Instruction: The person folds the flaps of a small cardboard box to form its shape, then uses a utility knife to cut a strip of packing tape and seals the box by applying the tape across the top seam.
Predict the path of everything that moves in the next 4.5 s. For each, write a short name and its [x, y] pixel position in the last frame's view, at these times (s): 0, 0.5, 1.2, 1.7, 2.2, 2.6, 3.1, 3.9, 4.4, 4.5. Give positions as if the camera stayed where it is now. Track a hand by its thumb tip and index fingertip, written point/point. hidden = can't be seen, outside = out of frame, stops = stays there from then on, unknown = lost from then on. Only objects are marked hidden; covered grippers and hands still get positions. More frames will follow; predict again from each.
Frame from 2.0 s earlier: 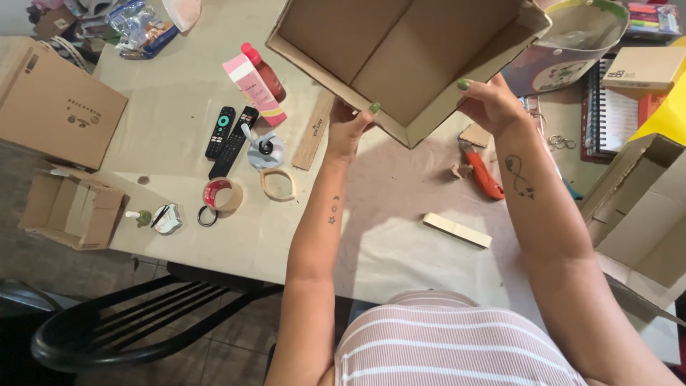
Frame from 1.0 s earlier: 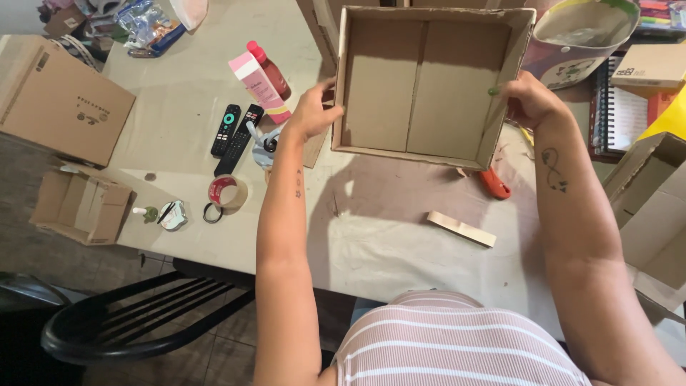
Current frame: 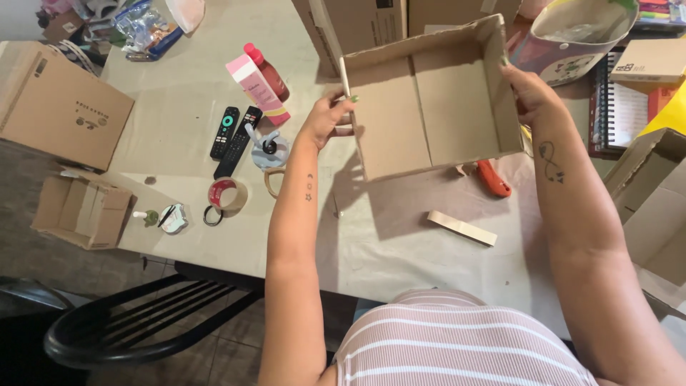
shallow Avon cardboard box: [431, 102] [405, 93] [413, 138] [404, 87] [413, 95] [415, 103] [419, 108] [426, 116] stops
left hand: [357, 102]/[354, 93] [331, 107]/[328, 110] [377, 142]/[338, 112] [381, 117]/[326, 119] [355, 120]/[360, 137] [358, 113]/[357, 118] [360, 97]/[358, 99] [367, 138]/[350, 94] [378, 149]/[355, 93] [377, 149]/[356, 96]
right hand: [498, 63]/[490, 76] [487, 87]/[483, 98] [458, 125]/[454, 118] [442, 133]/[462, 110] [480, 93]/[472, 91] [476, 89]/[471, 100] [477, 95]/[479, 107] [496, 85]/[487, 107] [504, 77]/[491, 102] [508, 74]/[494, 106]

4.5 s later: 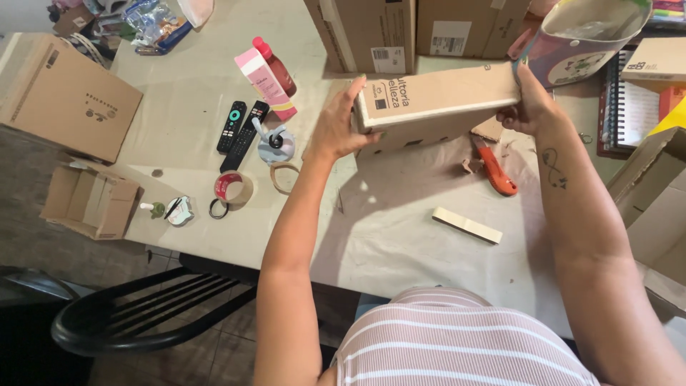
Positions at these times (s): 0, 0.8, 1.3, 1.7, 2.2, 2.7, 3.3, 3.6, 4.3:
shallow Avon cardboard box: [437, 105] [403, 112] [406, 108] [411, 89] [408, 92] [402, 92] [392, 86] [413, 87] [414, 90]
left hand: [386, 136]/[365, 83] [344, 82]/[332, 86] [358, 104]/[347, 95] [359, 110]/[364, 110] [350, 116]/[373, 123] [345, 113]/[355, 119] [335, 105]/[324, 113] [352, 118]/[333, 102] [353, 112]/[335, 98]
right hand: [517, 64]/[503, 96] [467, 115]/[471, 94] [467, 119]/[474, 102] [479, 89]/[478, 79] [458, 108]/[458, 60] [463, 109]/[452, 81] [461, 105]/[463, 97] [479, 109]/[477, 110] [471, 127]/[469, 107]

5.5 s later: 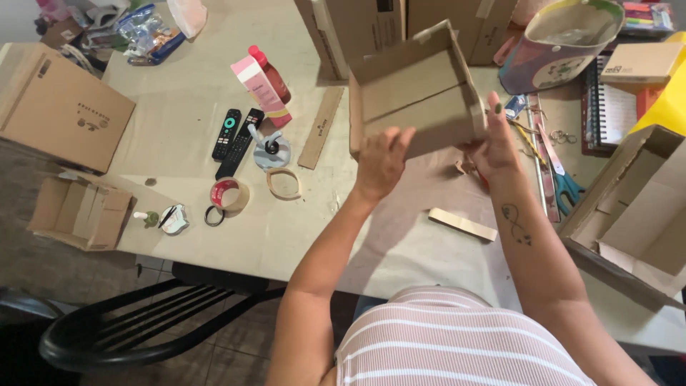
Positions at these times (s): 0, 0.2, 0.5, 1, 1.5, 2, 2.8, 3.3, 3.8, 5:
shallow Avon cardboard box: [415, 94] [420, 106] [409, 129] [413, 132] [411, 131] [410, 127] [429, 112] [429, 100] [430, 104] [402, 86]
left hand: [401, 145]/[412, 127] [408, 164]/[419, 156] [397, 163]/[391, 162] [390, 168]/[405, 134] [389, 173]/[402, 134] [385, 161]/[397, 120] [371, 149]/[372, 124] [371, 142]/[364, 107] [351, 121]/[339, 91] [371, 148]/[342, 118]
right hand: [497, 106]/[496, 95] [459, 144]/[476, 125] [434, 165]/[443, 133] [423, 179]/[416, 137] [410, 180]/[413, 136] [413, 177]/[425, 134] [474, 158]/[481, 127] [478, 79]/[516, 20] [483, 69]/[476, 49] [433, 88]/[448, 75]

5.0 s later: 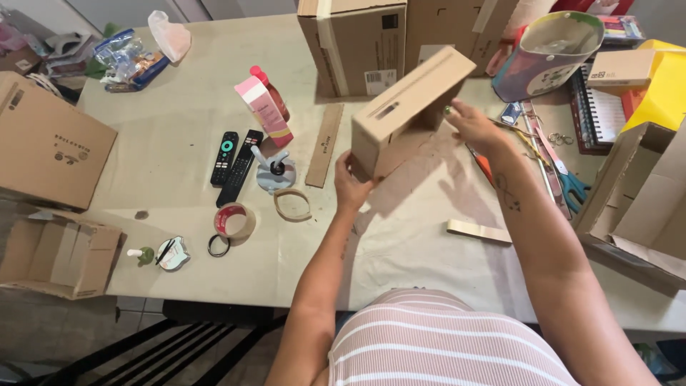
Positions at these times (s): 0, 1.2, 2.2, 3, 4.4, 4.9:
shallow Avon cardboard box: [411, 113] [416, 136] [406, 119] [404, 121] stops
left hand: [383, 176]/[350, 148] [369, 157]/[333, 131] [354, 131]/[347, 103] [353, 128]/[346, 105] [359, 127]/[344, 106] [360, 151]/[322, 122]
right hand: [444, 114]/[454, 99] [496, 96]/[484, 87] [471, 100]/[466, 86] [472, 101]/[466, 94] [471, 102]/[465, 94] [460, 135]/[471, 114]

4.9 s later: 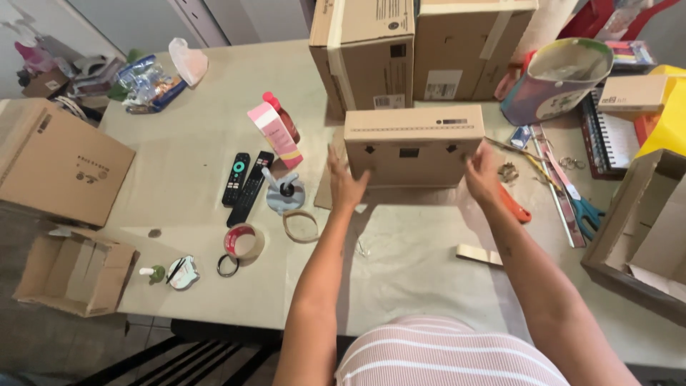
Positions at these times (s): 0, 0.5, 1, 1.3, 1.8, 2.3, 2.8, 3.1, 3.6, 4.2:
shallow Avon cardboard box: [413, 146] [429, 97] outside outside outside outside outside outside outside hidden
shallow open cardboard box with rough edges: [643, 234] [643, 234] [643, 234] [643, 234] [643, 234] [643, 234] [669, 235] [655, 220] [487, 161] [451, 98]
bunch of cut cardboard flaps: [663, 236] [663, 236] [663, 236] [663, 236] [663, 236] [663, 236] outside [685, 195] [508, 136] [558, 133]
left hand: [368, 171]/[330, 143] [381, 165]/[351, 129] [371, 4]/outside [330, 14]/outside [394, 101]/[394, 61] [533, 194]/[546, 156] [637, 231]/[599, 222] [609, 231]/[578, 211] [462, 197]/[437, 177] [422, 158]/[398, 114]
right hand: [467, 155]/[478, 134] [484, 138]/[489, 131] outside outside [455, 75]/[453, 41] [556, 175]/[579, 145] outside outside [513, 185]/[528, 170] [548, 174]/[554, 167]

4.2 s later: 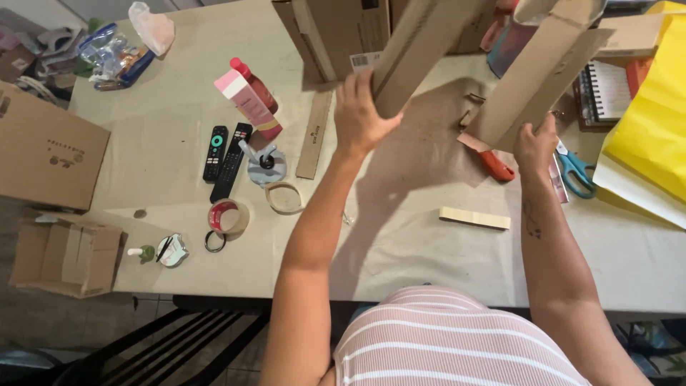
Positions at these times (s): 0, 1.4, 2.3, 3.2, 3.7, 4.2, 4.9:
shallow open cardboard box with rough edges: [423, 48] [406, 122] [416, 125] [398, 104] [396, 101] [411, 108] [400, 143]
bunch of cut cardboard flaps: [536, 80] [460, 111] [474, 111] [453, 82] [450, 80] [470, 59] [391, 98]
left hand: [397, 115]/[369, 69] [365, 173]/[357, 152] [372, 175]/[365, 156] [354, 154]/[350, 140] [355, 151]/[348, 138] [398, 186]/[375, 161] [331, 117]/[315, 82]
right hand: [528, 124]/[534, 116] [461, 122]/[451, 109] [476, 123]/[464, 115] [465, 122]/[455, 94] [490, 104]/[460, 101] [473, 121]/[498, 93] [458, 135]/[457, 89]

